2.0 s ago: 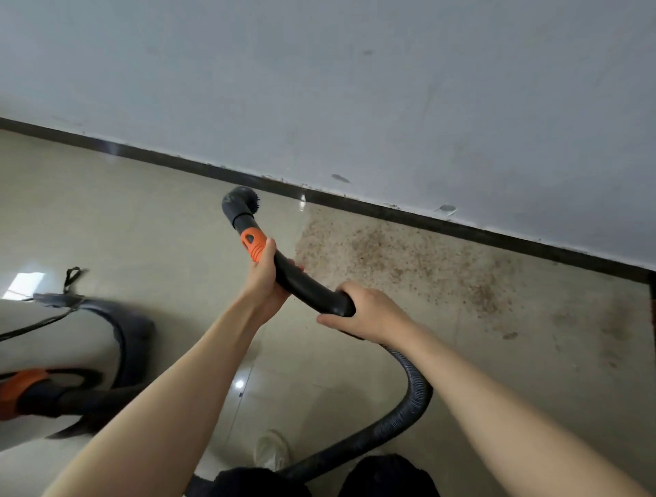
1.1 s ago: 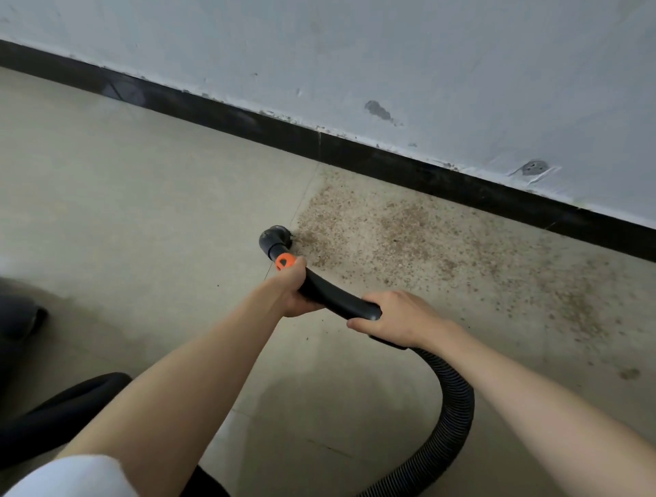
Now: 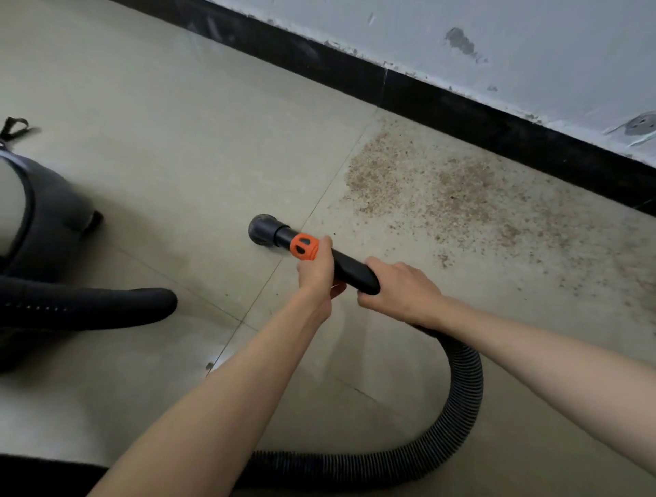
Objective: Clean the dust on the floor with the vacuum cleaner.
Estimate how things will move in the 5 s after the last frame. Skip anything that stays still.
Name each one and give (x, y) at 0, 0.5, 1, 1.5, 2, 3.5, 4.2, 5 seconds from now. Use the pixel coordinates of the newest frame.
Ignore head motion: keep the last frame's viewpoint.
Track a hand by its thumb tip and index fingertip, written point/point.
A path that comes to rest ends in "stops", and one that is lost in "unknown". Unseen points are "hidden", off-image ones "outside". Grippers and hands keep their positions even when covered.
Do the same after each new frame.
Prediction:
black vacuum hose with orange-collared handle and brush nozzle: (351, 272) (328, 301) (397, 319) (408, 251) (385, 267) (359, 147) (455, 208) (444, 214)
left hand: (328, 239)/(331, 253) (282, 283)/(292, 290) (351, 299)/(363, 305) (385, 213)/(393, 228) (350, 225)/(365, 235) (346, 105)/(347, 125) (447, 161)/(439, 180) (444, 166)/(446, 188)
right hand: (357, 293)/(362, 280) (344, 319)/(348, 309) (411, 346)/(417, 337) (418, 267)/(430, 256) (390, 293)/(415, 296) (353, 153)/(366, 169) (446, 213)/(461, 235) (432, 216)/(446, 239)

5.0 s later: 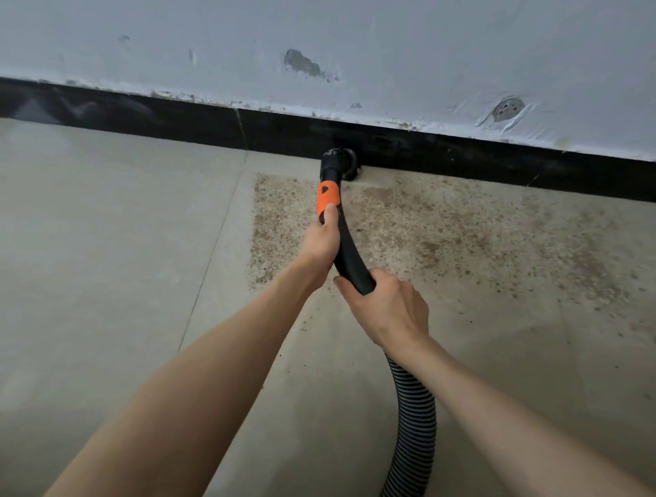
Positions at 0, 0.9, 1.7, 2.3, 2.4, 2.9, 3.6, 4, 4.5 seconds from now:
black vacuum hose with orange-collared handle and brush nozzle: (351, 262) (258, 251) (387, 275) (277, 238) (250, 243) (272, 278) (389, 302) (341, 281) (229, 295)
left hand: (332, 204)/(345, 228) (242, 197)/(257, 223) (379, 213)/(383, 239) (261, 186)/(266, 208) (228, 187)/(241, 211) (248, 220)/(264, 241) (380, 236)/(379, 261) (325, 202)/(327, 229) (202, 224)/(222, 252)
right hand: (337, 273)/(362, 293) (243, 267)/(276, 278) (373, 282)/(397, 309) (255, 255)/(282, 281) (227, 261)/(260, 281) (258, 302)/(290, 316) (385, 320)/(401, 347) (333, 316)/(360, 321) (218, 339)/(265, 332)

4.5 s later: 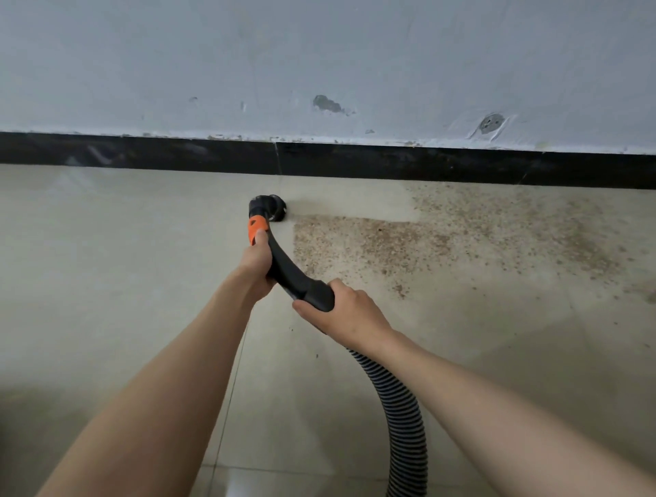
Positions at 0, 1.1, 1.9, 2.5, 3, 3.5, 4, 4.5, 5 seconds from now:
black vacuum hose with orange-collared handle and brush nozzle: (290, 277) (424, 301) (330, 281) (337, 314) (388, 321) (429, 322) (385, 304) (313, 325) (352, 349)
left hand: (265, 225)/(276, 251) (406, 241)/(405, 266) (309, 228)/(310, 252) (308, 264)/(310, 279) (366, 269)/(366, 285) (412, 265)/(420, 288) (368, 252)/(375, 274) (286, 279)/(294, 294) (321, 302)/(330, 319)
right hand: (293, 300)/(322, 300) (430, 319)/(454, 337) (337, 303)/(363, 314) (348, 340)/(380, 350) (401, 347)/(428, 366) (433, 337)/(448, 360) (383, 313)/(401, 333) (313, 339)/(335, 349) (348, 360)/(378, 384)

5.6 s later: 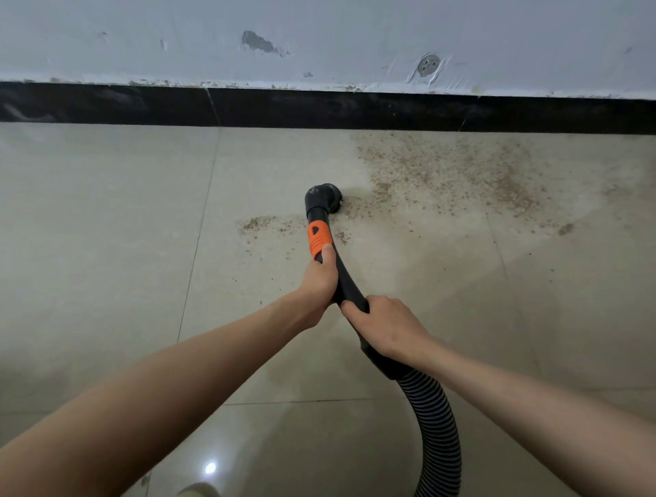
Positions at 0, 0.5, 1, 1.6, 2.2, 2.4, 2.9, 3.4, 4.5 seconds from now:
black vacuum hose with orange-collared handle and brush nozzle: (347, 290) (371, 283) (314, 269) (261, 303) (318, 299) (350, 298) (381, 296) (283, 315) (405, 332)
left hand: (327, 247)/(338, 266) (354, 238)/(364, 260) (287, 222)/(300, 244) (224, 263)/(244, 281) (286, 248)/(301, 273) (321, 246)/(336, 272) (360, 240)/(364, 267) (239, 263)/(253, 282) (370, 268)/(378, 295)
right hand: (340, 299)/(362, 325) (360, 289)/(378, 316) (305, 276)/(328, 303) (251, 313)/(289, 335) (304, 306)/(334, 336) (339, 305)/(364, 338) (368, 298)/(388, 336) (276, 324)/(309, 342) (399, 342)/(436, 380)

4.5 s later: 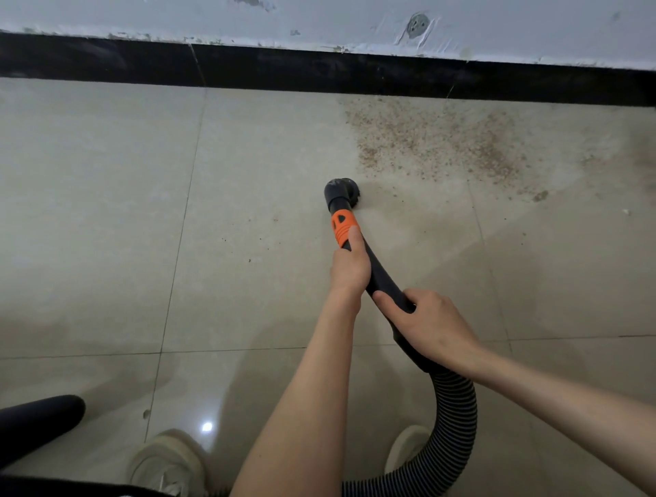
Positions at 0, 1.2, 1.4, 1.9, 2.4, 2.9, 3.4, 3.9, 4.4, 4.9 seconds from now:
black vacuum hose with orange-collared handle and brush nozzle: (381, 282) (286, 301) (287, 300) (325, 284) (309, 289) (317, 307) (309, 291) (316, 288) (373, 312) (382, 274)
left hand: (351, 225)/(359, 252) (234, 264)/(252, 275) (252, 267)/(276, 276) (292, 240)/(306, 256) (273, 256)/(284, 265) (275, 276)/(283, 285) (275, 256)/(288, 264) (280, 251)/(299, 264) (346, 270)/(358, 287) (363, 227)/(370, 251)
right hand: (375, 289)/(406, 321) (280, 310)/(314, 320) (279, 309)/(307, 318) (323, 292)/(346, 314) (300, 303)/(323, 313) (306, 329)/(332, 331) (296, 309)/(321, 315) (300, 308)/(327, 314) (358, 331)/(383, 345) (363, 284)/(384, 301)

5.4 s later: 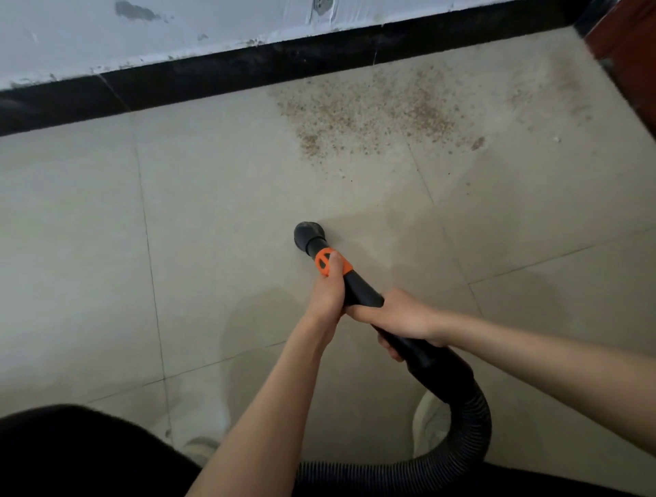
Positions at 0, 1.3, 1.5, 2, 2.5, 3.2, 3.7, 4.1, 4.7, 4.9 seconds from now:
black vacuum hose with orange-collared handle and brush nozzle: (362, 293) (258, 167) (267, 160) (312, 111) (299, 127) (352, 121) (244, 120) (306, 126) (328, 138) (353, 139)
left hand: (336, 253)/(351, 271) (230, 105)/(254, 135) (242, 119)/(249, 140) (279, 57)/(284, 85) (250, 80)/(265, 109) (304, 74)/(313, 93) (185, 80)/(200, 104) (255, 88)/(267, 108) (291, 105)/(299, 127) (321, 105)/(320, 130)
right hand: (345, 312)/(373, 322) (264, 203)/(289, 200) (272, 173)/(298, 189) (348, 110)/(343, 153) (324, 133)/(332, 142) (359, 137)/(370, 138) (258, 128)/(270, 124) (320, 138)/(328, 132) (344, 149)/(355, 146) (369, 152)/(381, 147)

